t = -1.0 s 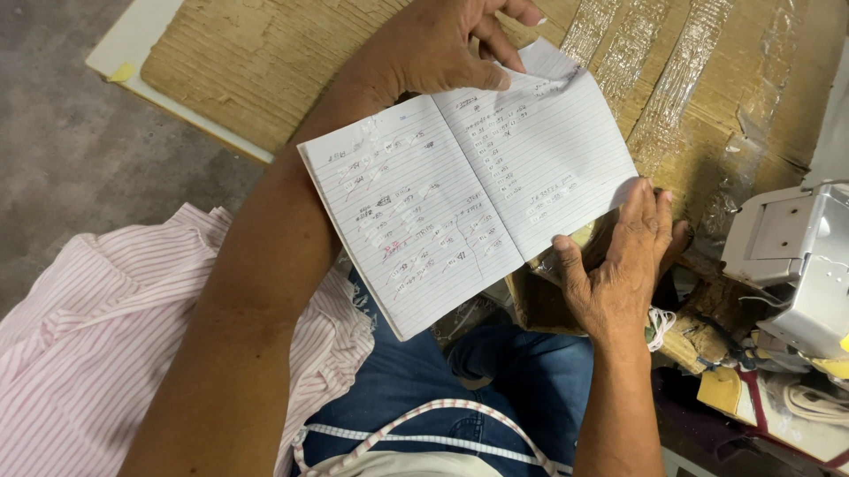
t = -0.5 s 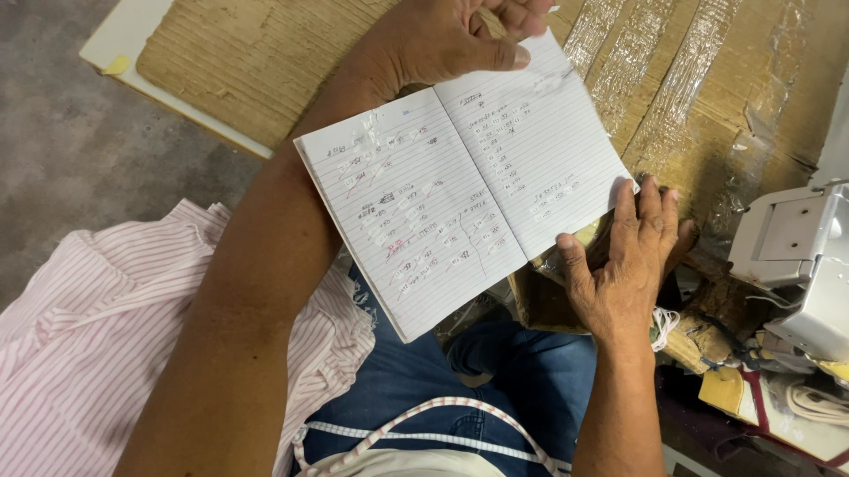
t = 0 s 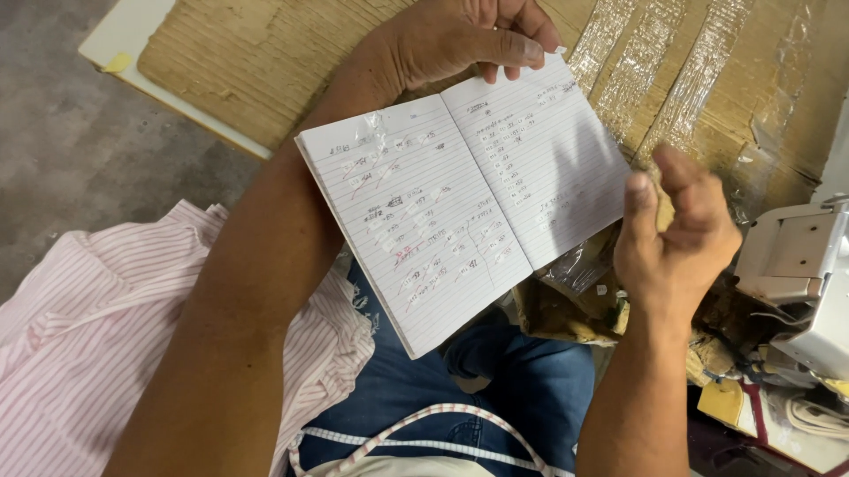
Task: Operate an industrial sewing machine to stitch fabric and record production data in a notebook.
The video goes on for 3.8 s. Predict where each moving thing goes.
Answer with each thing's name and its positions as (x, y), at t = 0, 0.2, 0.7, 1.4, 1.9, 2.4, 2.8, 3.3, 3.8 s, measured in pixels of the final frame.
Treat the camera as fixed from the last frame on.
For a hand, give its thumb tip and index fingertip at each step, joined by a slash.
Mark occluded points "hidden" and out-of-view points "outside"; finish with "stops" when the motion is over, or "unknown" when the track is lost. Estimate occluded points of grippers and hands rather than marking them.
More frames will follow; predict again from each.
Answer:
small white sticker: (560, 50) (564, 52) (569, 46) (554, 77) (552, 76) (558, 68) (555, 58) (550, 64) (544, 74)
left hand: (542, 56)/(549, 52) (540, 46)/(553, 52) (542, 33)/(563, 47) (552, 77)/(539, 85) (545, 81)/(554, 66) (554, 70)/(552, 70) (550, 57)/(545, 73) (541, 65)/(535, 71) (533, 76)/(535, 75)
right hand: (638, 176)/(657, 151) (634, 105)/(631, 93) (564, 85)/(581, 60) (557, 82)/(556, 83) (561, 76)/(558, 87) (560, 71)/(557, 80) (565, 75)/(554, 65) (555, 76)/(551, 72) (546, 78)/(549, 67)

